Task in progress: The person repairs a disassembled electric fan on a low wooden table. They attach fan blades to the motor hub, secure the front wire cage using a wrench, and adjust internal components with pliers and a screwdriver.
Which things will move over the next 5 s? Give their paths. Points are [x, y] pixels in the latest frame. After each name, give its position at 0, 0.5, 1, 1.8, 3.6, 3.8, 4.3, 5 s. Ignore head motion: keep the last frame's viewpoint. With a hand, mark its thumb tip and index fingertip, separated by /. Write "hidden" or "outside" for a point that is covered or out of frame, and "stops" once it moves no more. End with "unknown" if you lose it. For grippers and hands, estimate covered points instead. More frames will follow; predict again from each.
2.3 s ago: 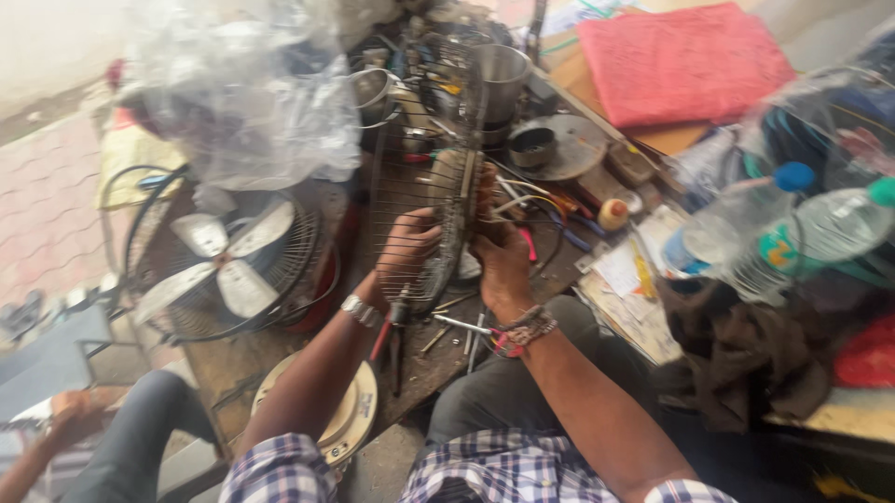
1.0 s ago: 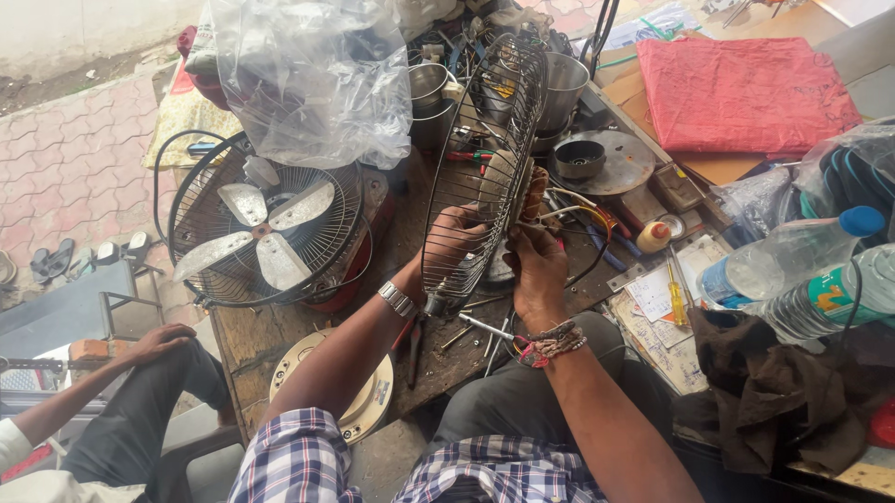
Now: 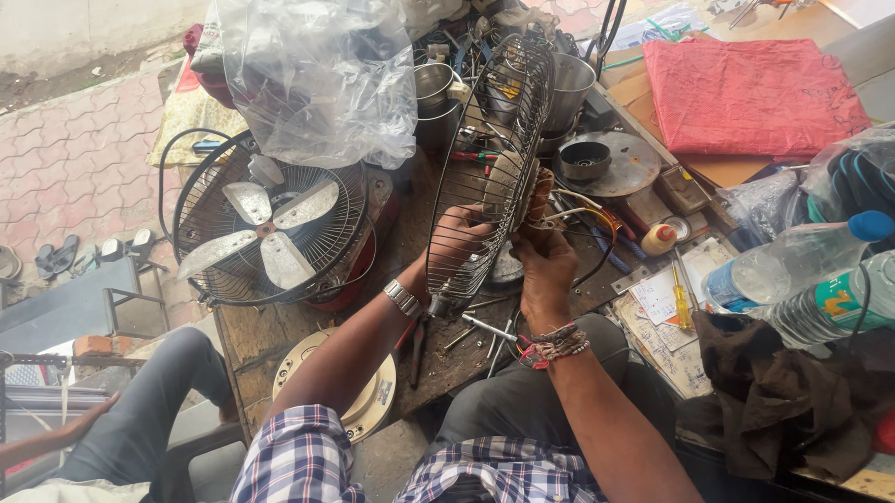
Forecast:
wire fan cage with motor and stand: [503, 179] [501, 198] [501, 198] [501, 198] [490, 208] stops
silver T-handle socket wrench: [494, 330] [494, 330] [494, 330] [494, 330] [494, 330] [494, 330] [462, 346] [477, 331]
left hand: [496, 226]/[507, 220] [412, 256]/[420, 257] [488, 373]/[490, 360] [462, 306]/[404, 268] [410, 153]/[407, 147] [435, 291]/[426, 290] [439, 315]/[422, 304] [470, 347]/[474, 322]
right hand: [516, 236]/[523, 226] [516, 298]/[509, 287] [494, 346]/[484, 344] [615, 251]/[608, 246] [557, 299]/[582, 274] [487, 348]/[484, 340] [472, 330]/[469, 320] [491, 317]/[510, 300]

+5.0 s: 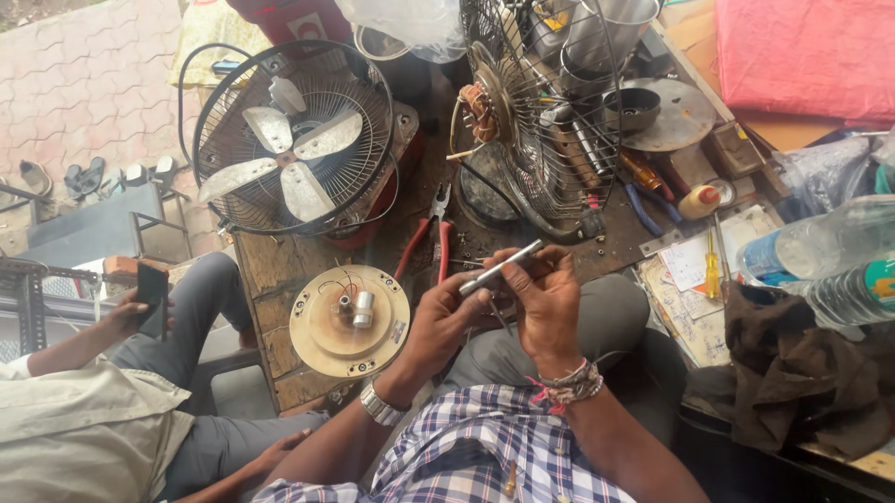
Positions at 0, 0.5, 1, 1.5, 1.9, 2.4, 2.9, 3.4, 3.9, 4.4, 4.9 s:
wire fan cage with motor and stand: [523, 123] [523, 123] [510, 96] [512, 94] [511, 90] [514, 96] stops
silver T-handle socket wrench: [498, 270] [440, 170] [449, 102] [449, 93] [457, 106] [445, 100] [441, 103] [489, 229] [432, 125] [461, 103] [467, 100]
left hand: [485, 293]/[491, 269] [418, 165]/[434, 166] [442, 129]/[453, 123] [449, 126]/[452, 128] [441, 122]/[455, 137] [441, 127]/[426, 93] [417, 130]/[426, 124] [482, 255]/[482, 240] [421, 172]/[427, 156] [438, 139]/[448, 127] [447, 150]/[451, 130]
right hand: [510, 264]/[531, 249] [613, 101]/[607, 89] [537, 118]/[523, 103] [536, 118]/[520, 102] stops

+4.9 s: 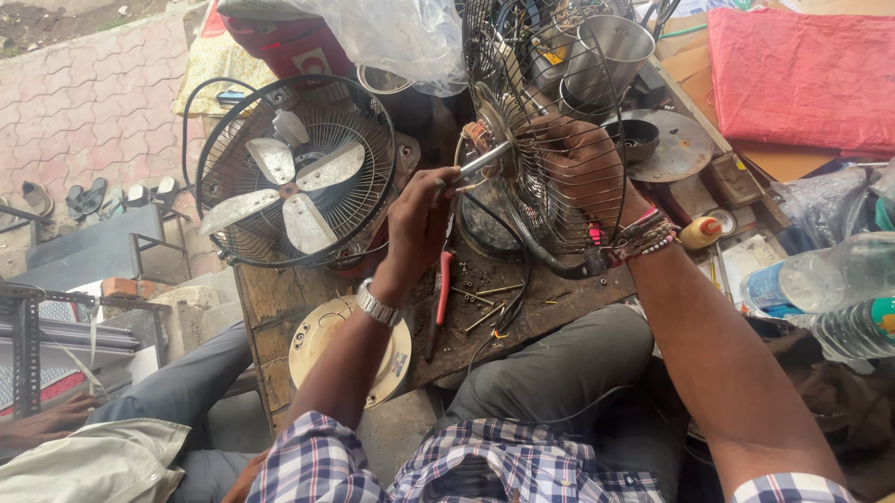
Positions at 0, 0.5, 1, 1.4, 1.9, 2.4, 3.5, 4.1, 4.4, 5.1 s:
left hand: [452, 186]/[456, 168] [460, 187]/[462, 174] [464, 170]/[460, 169] [435, 169]/[441, 145] [452, 184]/[451, 141] [460, 169]/[445, 165] [449, 170]/[443, 158] [438, 174]/[435, 174] [447, 174]/[442, 169] [427, 154]/[429, 138]

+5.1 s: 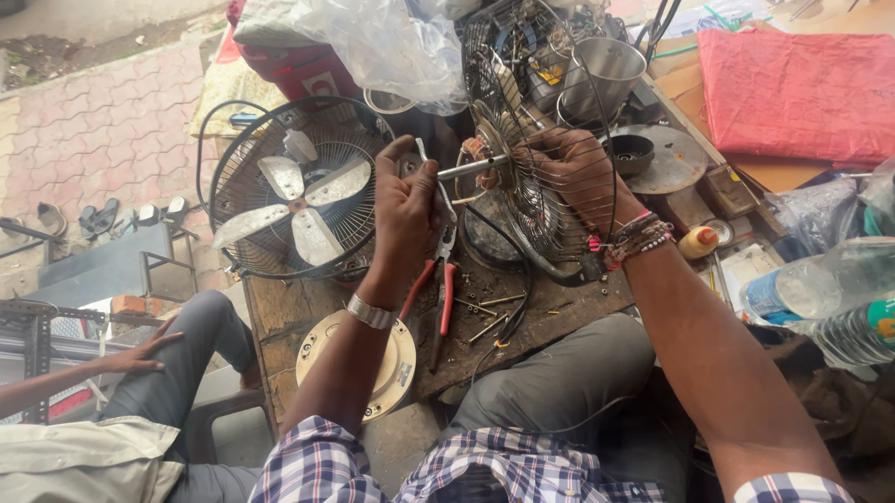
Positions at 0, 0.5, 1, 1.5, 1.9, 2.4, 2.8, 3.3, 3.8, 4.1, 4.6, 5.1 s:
wire fan cage with motor and stand: [524, 151] [523, 151] [520, 153] [523, 154] [523, 154] [523, 153] [523, 153] [524, 154] [518, 168] [518, 168] [525, 166] [527, 165]
silver T-handle socket wrench: [464, 169] [469, 167] [463, 172] [466, 175] [466, 175] [466, 174] [467, 173] [466, 175] [461, 182] [445, 222] [456, 221] [472, 219]
left hand: [430, 169]/[431, 154] [433, 171]/[448, 175] [429, 175]/[440, 201] [431, 180]/[441, 208] [431, 179]/[441, 210] [431, 178]/[442, 207] [431, 179]/[443, 208] [430, 180]/[441, 208] [421, 190]/[441, 197] [410, 225]/[424, 221] [443, 234]/[421, 195] [464, 233]/[465, 221]
right hand: [522, 155]/[514, 156] [522, 155]/[515, 156] [521, 150]/[513, 146] [525, 155]/[522, 151] [526, 154]/[524, 147] [524, 154]/[519, 150] [527, 158]/[523, 158] [536, 151]/[530, 140] [619, 262]/[623, 254] [604, 266]/[608, 259] [551, 189]/[546, 182] [538, 203]/[527, 184]

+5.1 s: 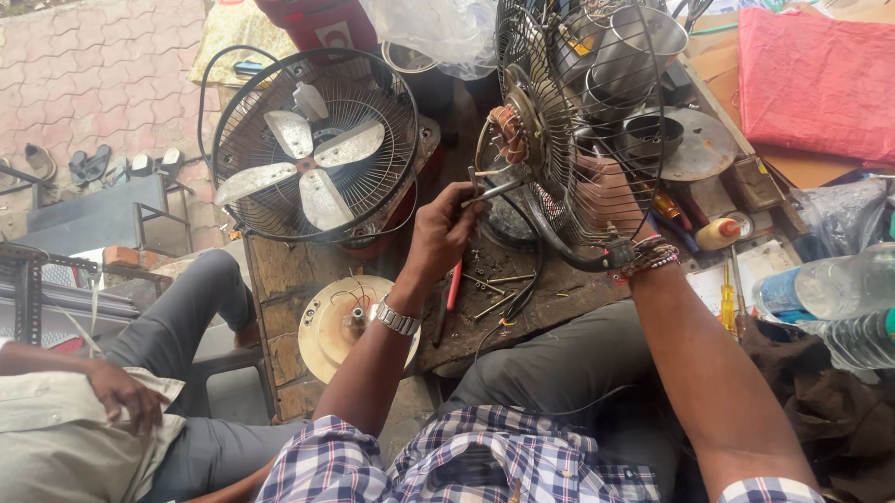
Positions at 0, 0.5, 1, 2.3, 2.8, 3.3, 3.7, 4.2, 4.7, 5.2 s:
left hand: [481, 206]/[483, 194] [478, 202]/[481, 194] [479, 206]/[482, 196] [471, 195]/[456, 155] [467, 204]/[472, 174] [490, 189]/[477, 190] [475, 184]/[476, 198] [468, 173]/[464, 167] [475, 216]/[485, 177] [479, 198]/[474, 184]
right hand: [558, 181]/[548, 160] [560, 178]/[548, 163] [555, 178]/[545, 160] [564, 165]/[552, 159] [557, 175]/[547, 163] [555, 177]/[546, 165] [553, 176]/[545, 165] [553, 178]/[542, 163] [551, 184]/[539, 175] [550, 178]/[542, 165]

